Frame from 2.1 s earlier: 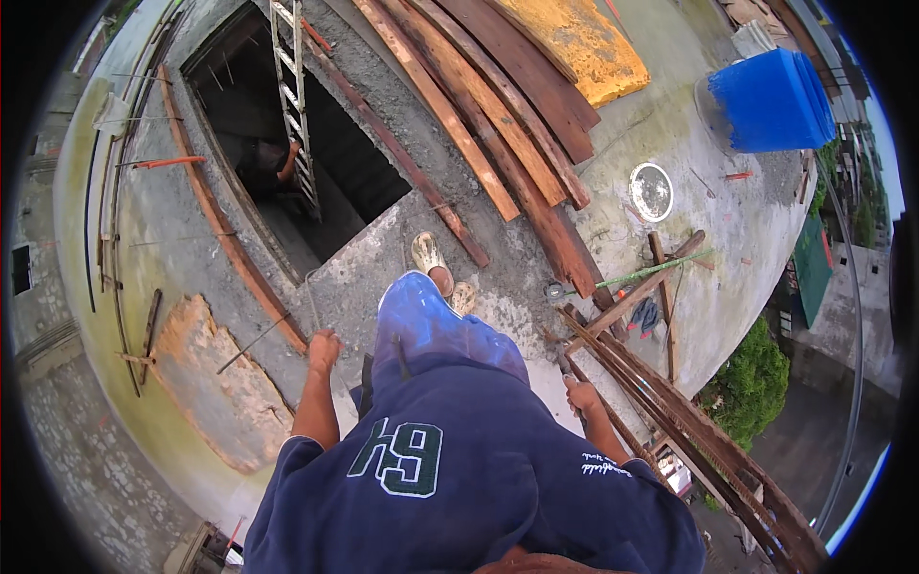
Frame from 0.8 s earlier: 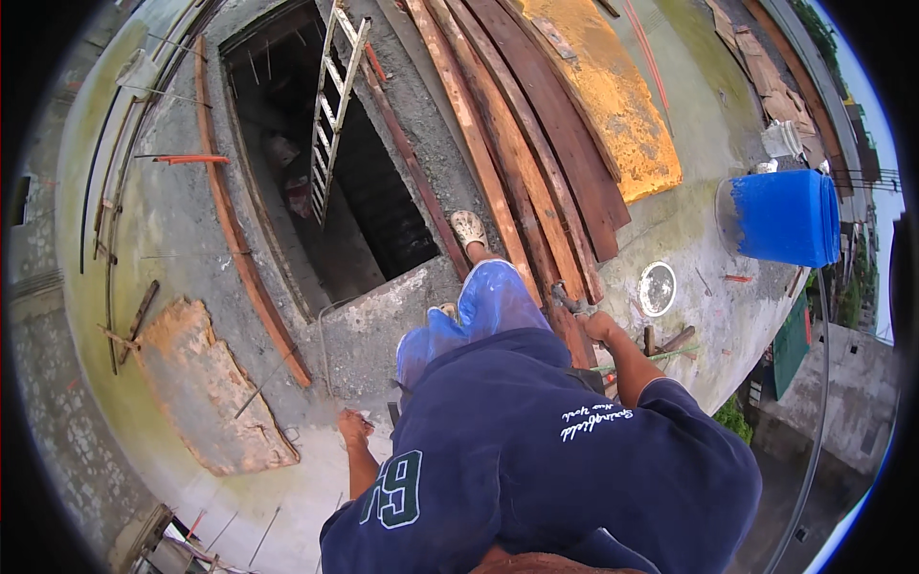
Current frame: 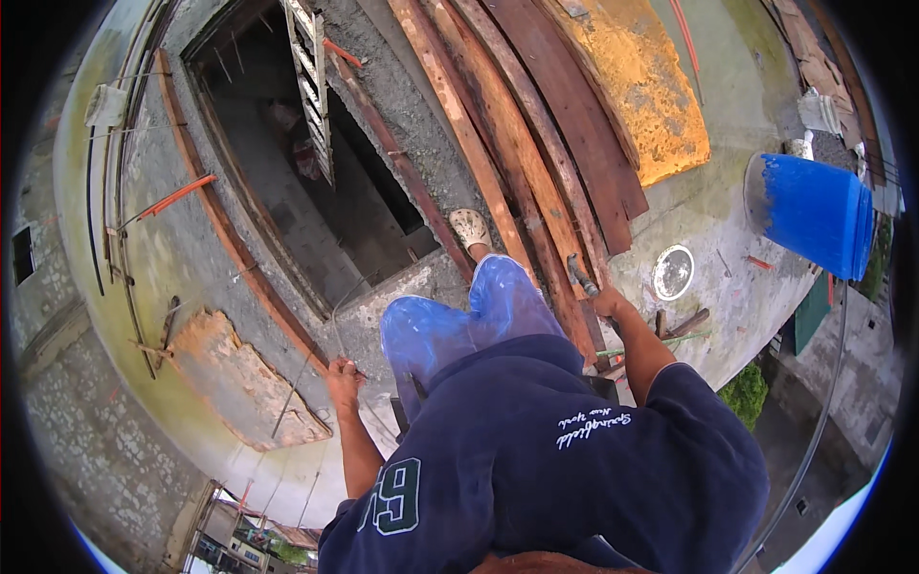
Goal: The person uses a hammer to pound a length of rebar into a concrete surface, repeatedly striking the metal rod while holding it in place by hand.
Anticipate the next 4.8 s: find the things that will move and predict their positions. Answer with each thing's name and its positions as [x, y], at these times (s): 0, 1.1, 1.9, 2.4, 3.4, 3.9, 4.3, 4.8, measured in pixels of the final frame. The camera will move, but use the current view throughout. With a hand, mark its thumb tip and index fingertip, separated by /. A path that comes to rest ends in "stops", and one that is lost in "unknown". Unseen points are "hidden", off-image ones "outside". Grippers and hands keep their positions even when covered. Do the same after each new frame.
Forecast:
claw hammer with taped handle: [586, 283] [515, 256] [397, 303] [401, 308] [445, 206] [483, 176] [465, 163] [457, 157]
long light-brown wooden plank: [470, 136] [470, 136] [464, 141] [456, 108] [542, 89] stops
left hand: [347, 360]/[346, 359] [302, 285]/[302, 279] [400, 275]/[400, 280] [412, 291]/[409, 293] [455, 174]/[446, 183] [401, 132]/[400, 128] [404, 144]/[404, 142] [404, 148]/[403, 148]
right hand: [581, 300]/[593, 304] [513, 272]/[519, 280] [481, 201]/[505, 187] [492, 194]/[509, 184] [445, 235]/[446, 234] [483, 191]/[488, 199] [472, 181]/[480, 180] [456, 172]/[464, 169]

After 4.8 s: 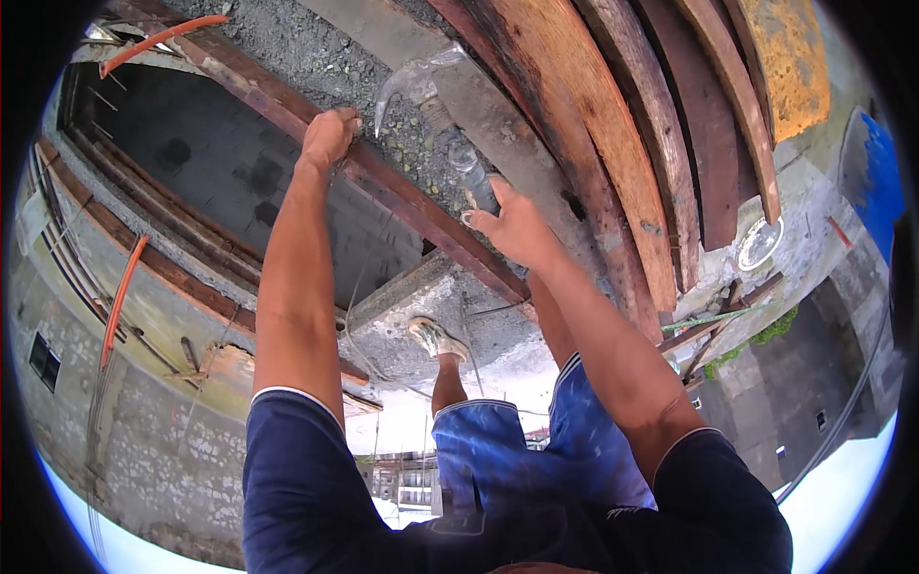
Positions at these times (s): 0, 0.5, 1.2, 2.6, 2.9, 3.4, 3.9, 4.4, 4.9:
claw hammer with taped handle: [465, 161] [448, 151] [500, 175] [480, 173] [460, 168] [458, 138] [501, 115] [523, 120] [463, 157]
short bent rebar rod: [345, 135] [348, 135] hidden [346, 172] [335, 166] [328, 171] [330, 164] [339, 163] [338, 161]
left hand: [357, 121]/[356, 118] [362, 124]/[360, 120] [358, 121]/[354, 122] [389, 148]/[389, 141] [337, 169]/[320, 195] [329, 156]/[336, 166] [332, 154]/[336, 164] [341, 151]/[342, 162] [331, 148]/[340, 160]
right hand: [471, 208]/[486, 187] [452, 168]/[449, 188] [505, 182]/[497, 209] [470, 179]/[466, 208] [459, 179]/[453, 204] [445, 160]/[438, 192] [489, 137]/[463, 166] [514, 143]/[487, 172] [451, 172]/[440, 198]

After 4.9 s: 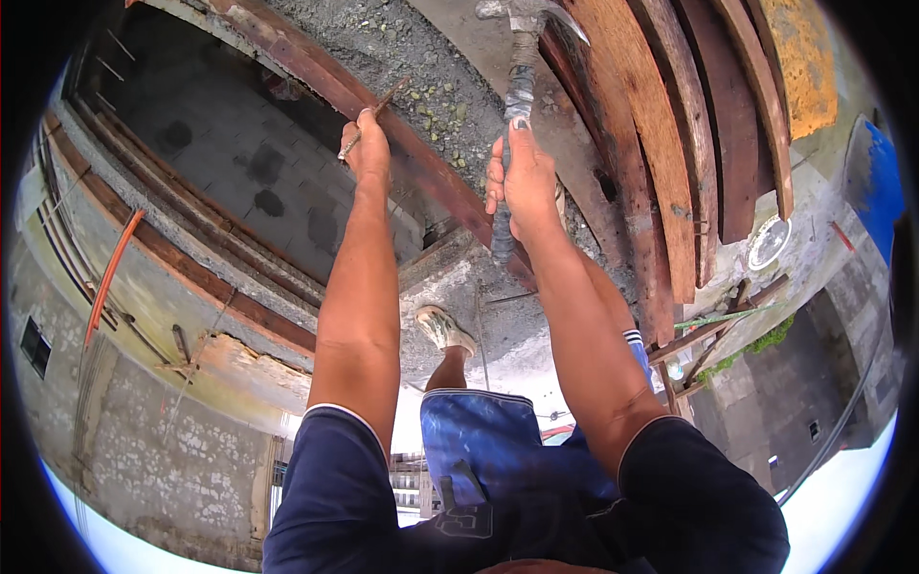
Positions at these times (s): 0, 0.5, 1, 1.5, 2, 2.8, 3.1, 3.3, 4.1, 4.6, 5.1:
claw hammer with taped handle: [518, 112] [627, 87] [598, 80] [599, 84] [624, 83] [512, 127] [463, 131] [496, 143] [608, 113] [455, 131] [454, 130]
left hand: [364, 104]/[370, 120] [370, 107]/[370, 124] [371, 106]/[369, 123] [368, 107]/[368, 124] [370, 109]/[367, 125] [369, 111]/[364, 128] [389, 98]/[383, 116] [373, 110]/[367, 130] [374, 107]/[370, 124] [388, 101]/[382, 119] [388, 99]/[381, 118]
right hand: [506, 126]/[490, 154] [581, 89]/[546, 110] [563, 94]/[532, 114] [573, 96]/[539, 112] [566, 84]/[536, 106] [523, 129]/[498, 164] [522, 118]/[494, 140] [507, 148]/[493, 181] [613, 113]/[587, 149] [478, 125]/[468, 155] [509, 124]/[487, 150]

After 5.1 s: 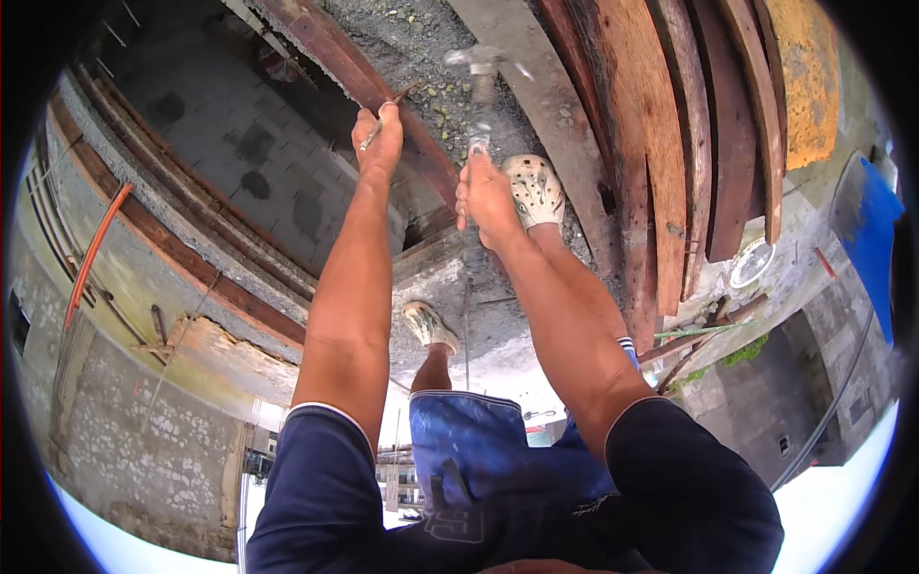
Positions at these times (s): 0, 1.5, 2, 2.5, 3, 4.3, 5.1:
claw hammer with taped handle: [480, 132] [572, 28] [584, 44] [598, 76] [488, 150] [554, 194] [510, 127]
left hand: [407, 90]/[396, 107] [387, 98]/[377, 116] [388, 96]/[378, 115] [387, 96]/[381, 112] [395, 96]/[382, 109] [561, 197]/[556, 183] [545, 146]/[562, 139]
right hand: [536, 133]/[509, 155] outside/[532, 17] [560, 50]/[538, 82] [608, 37]/[578, 67] [483, 141]/[493, 171] [638, 202]/[626, 188] [588, 157]/[583, 160]

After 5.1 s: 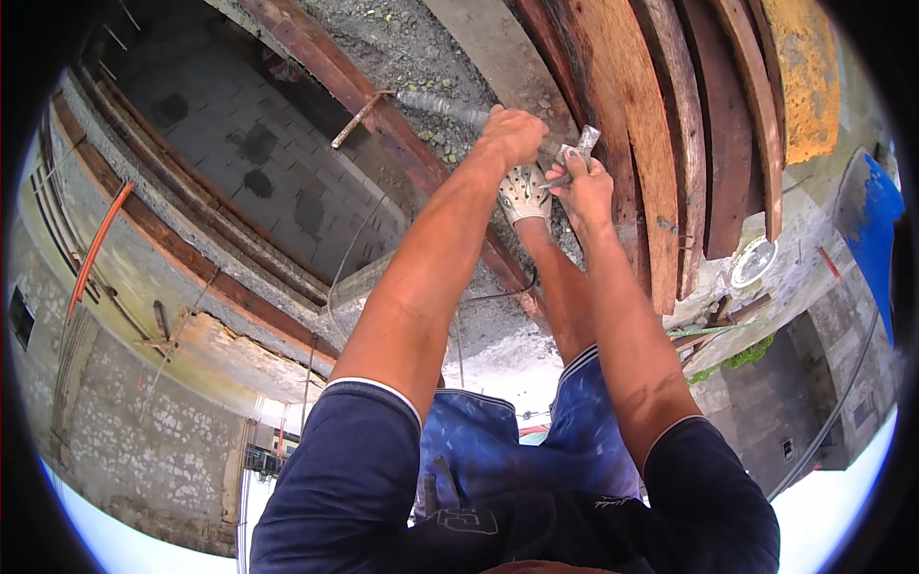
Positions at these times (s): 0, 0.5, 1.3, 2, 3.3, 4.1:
claw hammer with taped handle: [488, 121] [488, 121] [475, 128] [612, 81] [456, 135] [629, 194]
left hand: [524, 139]/[543, 132] [524, 140]/[540, 134] [496, 148]/[514, 139] [684, 96]/[632, 52] [337, 132]/[345, 129] [342, 125]/[339, 126]
right hand: [568, 148]/[564, 152] [567, 150]/[562, 153] [534, 169]/[540, 175] [523, 193]/[547, 158] [460, 148]/[445, 184] [580, 179]/[533, 182]

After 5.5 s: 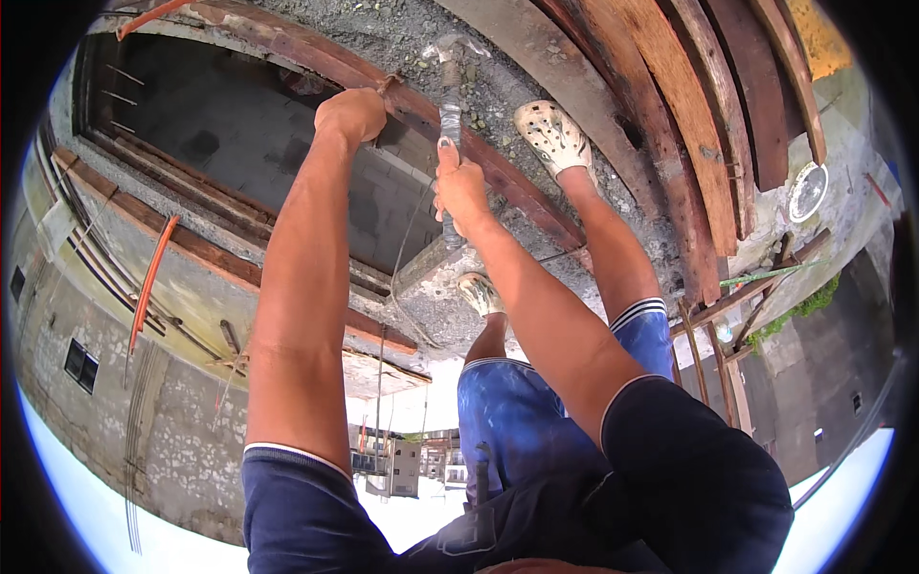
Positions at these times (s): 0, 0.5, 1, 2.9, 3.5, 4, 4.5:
claw hammer with taped handle: [449, 129] [432, 138] [425, 133] [420, 108] [415, 115] [487, 113] [557, 127]
right hand: [442, 144]/[438, 175] [415, 149]/[423, 167] [401, 147]/[422, 144] [403, 135]/[409, 145] [398, 131]/[406, 135] [484, 156]/[491, 159] [489, 145]/[500, 147]

